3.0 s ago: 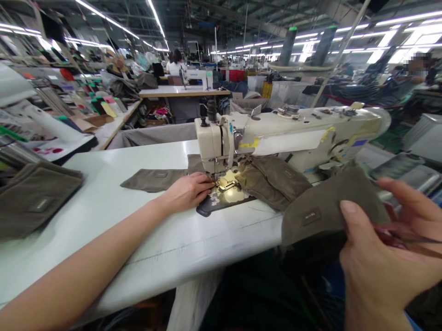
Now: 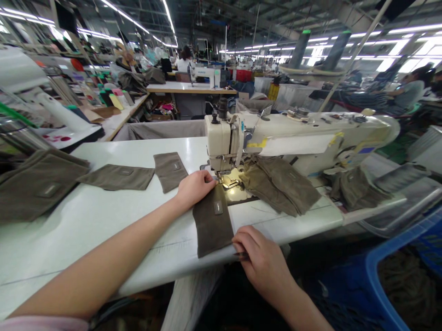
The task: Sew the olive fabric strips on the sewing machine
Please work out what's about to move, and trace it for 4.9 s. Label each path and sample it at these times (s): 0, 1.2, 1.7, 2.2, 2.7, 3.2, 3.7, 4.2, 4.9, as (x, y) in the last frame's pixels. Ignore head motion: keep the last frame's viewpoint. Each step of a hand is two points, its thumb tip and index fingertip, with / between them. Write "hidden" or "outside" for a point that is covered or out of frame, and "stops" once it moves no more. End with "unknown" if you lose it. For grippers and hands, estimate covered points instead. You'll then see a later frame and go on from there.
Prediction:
olive fabric strip: (213, 219) (215, 207) (213, 197) (211, 187) (209, 178) (206, 169) (203, 163) (201, 162) (183, 166)
olive fabric strip: (289, 185) (289, 185) (289, 185) (289, 182) (315, 184) (334, 227) (322, 206) (303, 216) (276, 220)
left hand: (215, 182)/(210, 186) (218, 253)/(229, 243) (222, 238)/(225, 233) (222, 223)/(224, 217) (219, 210)/(222, 208) (217, 199)/(219, 198) (215, 189)/(218, 190) (214, 188)/(218, 186) (197, 189)/(193, 205)
right hand: (247, 250)/(236, 251) (243, 251)/(233, 245) (241, 235)/(232, 232) (290, 200)/(297, 195) (342, 201)/(338, 205) (378, 210)/(372, 207) (364, 206)/(363, 205) (336, 205)/(335, 208) (297, 208)/(296, 209)

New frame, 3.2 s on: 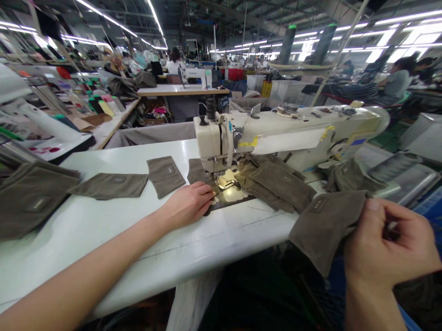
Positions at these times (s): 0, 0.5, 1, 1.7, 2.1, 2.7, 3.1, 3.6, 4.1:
olive fabric strip: (199, 172) (196, 166) (194, 165) (175, 170) stops
olive fabric strip: (327, 223) (315, 202) (295, 214) (268, 214) (233, 239) (221, 242) (214, 226) (211, 225) (209, 221)
left hand: (213, 201)/(215, 200) (211, 191)/(213, 192) (209, 190)/(214, 188) (191, 192)/(189, 209) (225, 211)/(220, 193) (225, 202)/(223, 201) (210, 185)/(209, 190) stops
right hand: (370, 203)/(365, 199) (357, 199)/(356, 198) (329, 200)/(329, 203) (290, 206)/(289, 207) (225, 310)/(225, 296) (230, 226)/(230, 234) (239, 239)/(235, 229) (241, 248)/(231, 248) (244, 250)/(231, 250)

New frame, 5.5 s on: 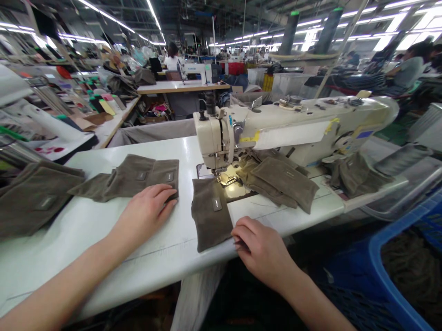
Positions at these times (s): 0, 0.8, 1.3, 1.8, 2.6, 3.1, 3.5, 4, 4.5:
olive fabric strip: (164, 177) (172, 170) stops
olive fabric strip: (211, 213) (210, 203) (207, 194) (205, 184) (201, 172) (198, 165) (198, 164) (198, 173) (195, 219)
left hand: (177, 201)/(178, 197) (218, 249)/(226, 237) (219, 235)/(225, 226) (217, 219)/(223, 211) (214, 198)/(219, 193) (212, 189)/(216, 186) (211, 188)/(217, 185) (205, 195)/(210, 189) (200, 268)/(206, 243)
right hand: (241, 242)/(233, 242) (240, 240)/(230, 236) (235, 227)/(226, 223) (237, 225)/(228, 221) (244, 230)/(233, 227) (243, 231)/(233, 227) (244, 230)/(233, 226) (245, 228)/(234, 225) (238, 206)/(229, 202)

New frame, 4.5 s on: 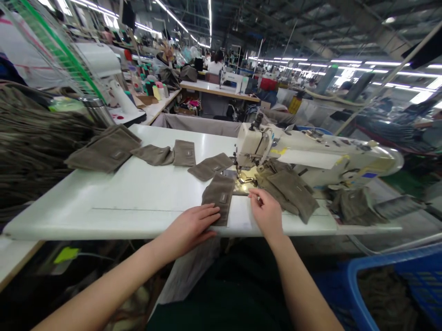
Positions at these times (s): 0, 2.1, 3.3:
olive fabric strip: (153, 155) (153, 155) (166, 164)
olive fabric strip: (184, 154) (184, 154) (175, 160)
olive fabric strip: (210, 166) (192, 145) (175, 156)
olive fabric strip: (218, 197) (199, 146) (184, 154)
left hand: (215, 231)/(222, 216) (198, 164)/(200, 164) (163, 170)/(175, 170)
right hand: (254, 197)/(247, 193) (187, 135)/(190, 128) (179, 128)/(176, 132)

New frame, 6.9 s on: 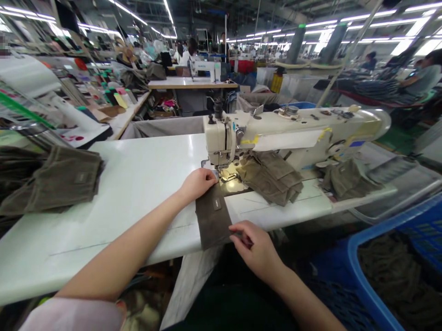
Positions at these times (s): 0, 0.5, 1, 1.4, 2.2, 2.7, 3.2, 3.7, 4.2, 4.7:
olive fabric strip: (213, 216) (213, 208) (213, 206) (213, 206) (214, 201) (212, 193) (212, 186) (210, 178) (209, 172) (207, 165)
left hand: (215, 180)/(214, 184) (215, 176)/(213, 180) (215, 174)/(212, 178) (214, 175)/(212, 178) (210, 198)/(203, 204) (221, 235)/(227, 224) (222, 226)/(227, 215) (221, 215)/(225, 205) (219, 203)/(222, 195) (218, 193)/(221, 188)
right hand: (234, 236)/(228, 233) (236, 231)/(228, 231) (238, 231)/(229, 230) (236, 230)/(230, 230) (236, 228)/(230, 229) (241, 234)/(228, 227) (235, 223)/(226, 218) (285, 184)/(276, 175) (303, 166)/(298, 164) (281, 179)/(276, 177)

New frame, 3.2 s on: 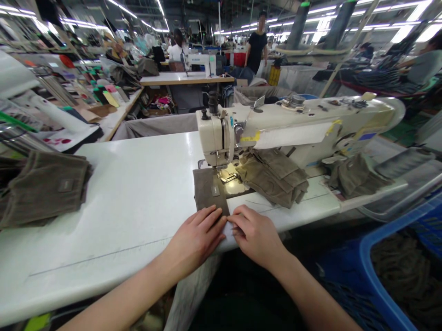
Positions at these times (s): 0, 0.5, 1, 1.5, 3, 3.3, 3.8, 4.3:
olive fabric strip: (209, 191) (207, 182) (206, 175) (204, 167) (175, 162) (166, 169) stops
olive fabric strip: (279, 174) (279, 174) (279, 174) (275, 171) (248, 209) (227, 216) (217, 217) (213, 221)
left hand: (223, 233)/(228, 220) (221, 221)/(225, 209) (218, 208)/(221, 197) (217, 196)/(220, 190) (198, 185)/(197, 179) (200, 199)/(229, 224) (201, 199)/(207, 190) (212, 186)/(210, 187)
right hand: (237, 229)/(227, 223) (290, 184)/(280, 174) (311, 165)/(305, 162) (285, 178)/(279, 176) (285, 199)/(287, 193) (249, 246)/(237, 239) (233, 225)/(234, 231) (232, 234)/(231, 222)

